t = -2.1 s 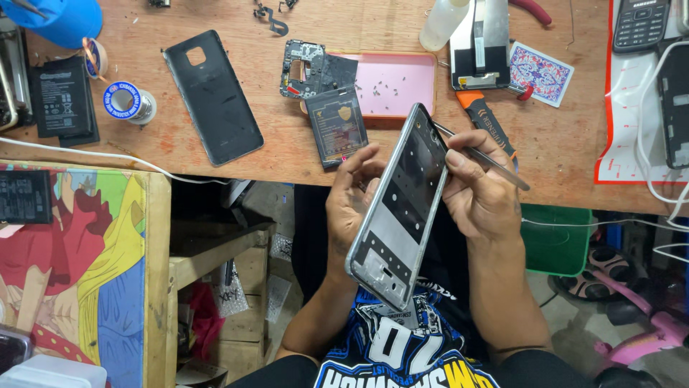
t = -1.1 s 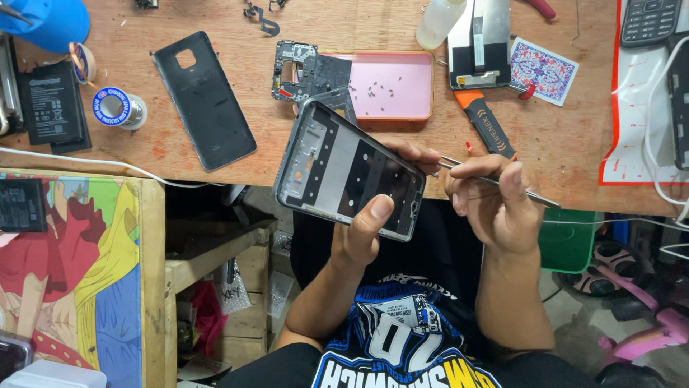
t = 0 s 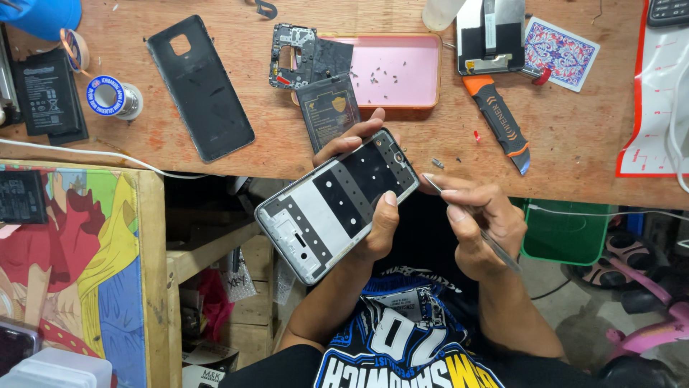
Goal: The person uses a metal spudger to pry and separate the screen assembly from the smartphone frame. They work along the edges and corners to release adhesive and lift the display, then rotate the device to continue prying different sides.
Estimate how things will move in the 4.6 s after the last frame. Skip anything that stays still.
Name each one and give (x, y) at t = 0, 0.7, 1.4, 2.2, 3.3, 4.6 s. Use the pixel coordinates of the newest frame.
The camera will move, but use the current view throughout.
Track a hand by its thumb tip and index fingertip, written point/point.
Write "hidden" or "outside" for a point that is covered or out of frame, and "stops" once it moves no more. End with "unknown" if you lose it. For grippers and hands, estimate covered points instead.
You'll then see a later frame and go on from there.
smartphone frame: (337, 205) (340, 212) (333, 221) (324, 221) (338, 208) (360, 204)
metal tweezers (prying tool): (473, 223) (471, 225) (463, 227) (467, 204) (470, 171) (468, 213)
left hand: (394, 191)/(356, 146) (394, 193)/(359, 152) (388, 200)/(349, 159) (382, 203)/(340, 164) (390, 193)/(354, 149) (405, 190)/(369, 149)
right hand: (455, 203)/(450, 196) (451, 205)/(446, 200) (443, 206)/(437, 196) (455, 195)/(439, 185) (446, 154)/(447, 141) (454, 189)/(460, 192)

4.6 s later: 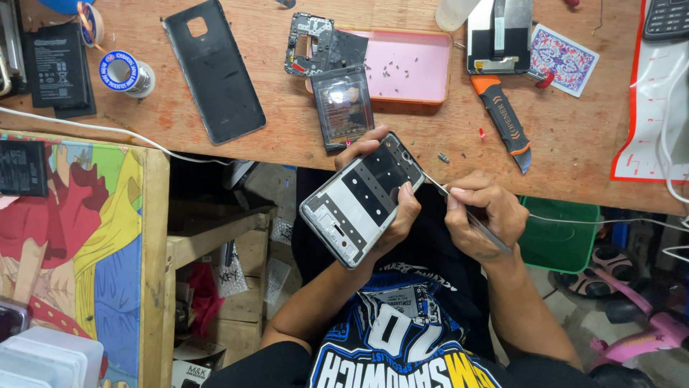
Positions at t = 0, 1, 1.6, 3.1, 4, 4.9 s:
metal tweezers (prying tool): (466, 213) (459, 203) (456, 200) (447, 196) (452, 195) (441, 165)
right hand: (453, 189)/(460, 192) (441, 176)/(451, 179) (435, 176)/(443, 175) (424, 174)/(433, 172) (431, 169)/(439, 169) (422, 153)/(429, 148)

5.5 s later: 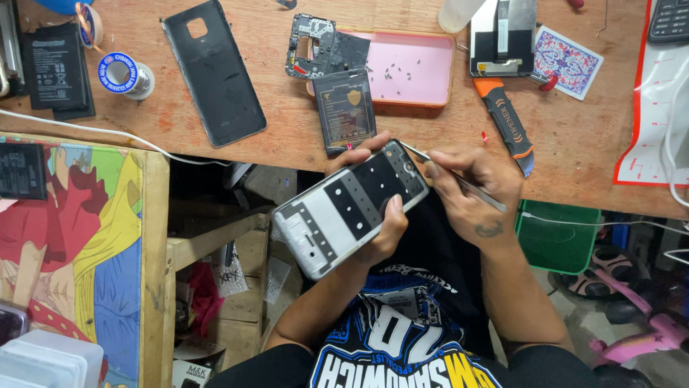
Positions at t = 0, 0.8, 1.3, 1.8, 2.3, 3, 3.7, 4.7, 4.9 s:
smartphone frame: (351, 208) (344, 206) (336, 201) (358, 172) (339, 151) (378, 130) (372, 111) (365, 115) (366, 114)
metal tweezers (prying tool): (453, 177) (493, 184) (495, 179) (507, 176) (530, 167) (479, 168) (489, 201) (473, 212) (468, 211)
left hand: (398, 197)/(365, 152) (384, 219)/(377, 158) (376, 213)/(374, 158) (367, 188)/(413, 148) (357, 166)/(394, 134) (381, 148)/(413, 116) (385, 142)/(396, 98) (391, 161)/(387, 113) (392, 163)/(387, 107)
right hand: (430, 165)/(436, 158) (471, 179)/(468, 174) (493, 177)/(479, 174) (499, 168)/(490, 168) (524, 172)/(503, 143) (446, 174)/(454, 166) (488, 201)/(463, 171) (455, 200)/(450, 179) (441, 197)/(447, 178)

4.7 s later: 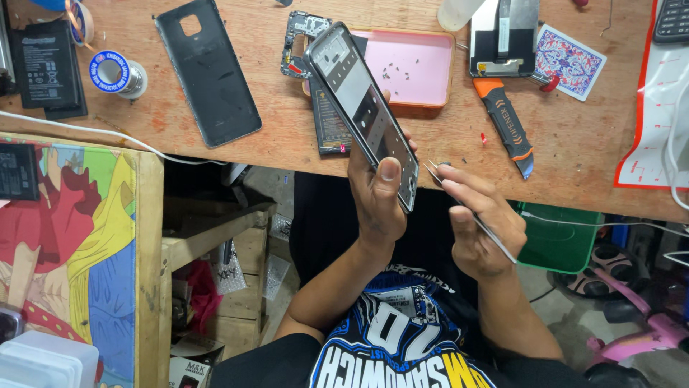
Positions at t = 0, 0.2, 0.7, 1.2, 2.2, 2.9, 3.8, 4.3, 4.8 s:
metal tweezers (prying tool): (472, 213) (466, 212) (462, 215) (456, 216) (459, 215) (462, 206) (460, 201) (477, 222) (477, 219)
left hand: (389, 162)/(386, 112) (389, 164)/(386, 106) (395, 168)/(389, 114) (381, 155)/(391, 104) (362, 148)/(385, 102) (357, 150)/(386, 106) (358, 148)/(399, 122) (360, 152)/(395, 109) (361, 155)/(390, 109)
right hand: (453, 202)/(449, 180) (440, 198)/(446, 179) (436, 197)/(438, 185) (435, 191)/(435, 184) (441, 193)/(442, 189) (442, 184)/(442, 175) (439, 180)/(439, 170) (458, 201)/(456, 193) (459, 199)/(457, 191)

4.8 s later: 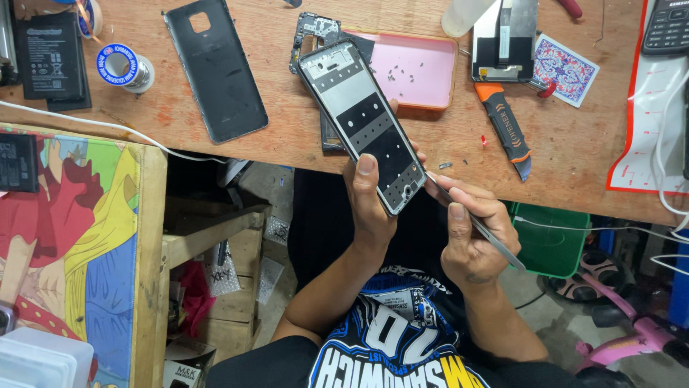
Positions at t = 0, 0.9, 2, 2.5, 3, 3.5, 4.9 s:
smartphone frame: (363, 126) (368, 126) (379, 127) (382, 125) (385, 125) (392, 126) (390, 122)
metal tweezers (prying tool): (475, 221) (461, 204) (456, 190) (456, 203) (457, 209) (451, 179) (453, 201)
left hand: (363, 156)/(391, 112) (364, 150)/(413, 145) (372, 151)/(407, 116) (379, 153)/(410, 115) (382, 154)/(410, 115) (394, 155)/(422, 125) (383, 144)/(415, 120)
right hand: (457, 201)/(455, 194) (440, 181)/(443, 174) (435, 163)/(439, 159) (435, 175)/(442, 171) (438, 184)/(444, 179) (428, 156)/(436, 149) (429, 177)/(435, 171)

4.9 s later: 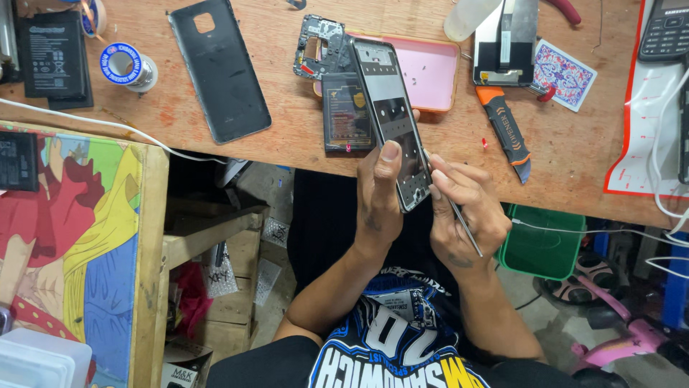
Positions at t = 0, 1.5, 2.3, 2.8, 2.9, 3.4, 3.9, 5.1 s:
smartphone frame: (392, 124) (398, 128) (393, 128) (396, 130) (398, 129) (399, 145) (400, 202) (395, 199)
metal tweezers (prying tool): (453, 203) (450, 179) (445, 162) (444, 166) (449, 158) (454, 192) (450, 228) (438, 199)
left hand: (385, 146)/(416, 122) (389, 162)/(421, 136) (385, 159)/(415, 127) (390, 164)/(415, 128) (393, 164)/(414, 119) (392, 172)/(418, 147) (397, 221)/(423, 200) (391, 224)/(423, 205)
right hand: (430, 179)/(436, 173) (435, 153)/(439, 147) (430, 139)/(431, 128) (431, 144)/(433, 133) (434, 132)/(435, 116) (438, 168)/(439, 156) (432, 208)/(435, 198) (425, 180)/(426, 171)

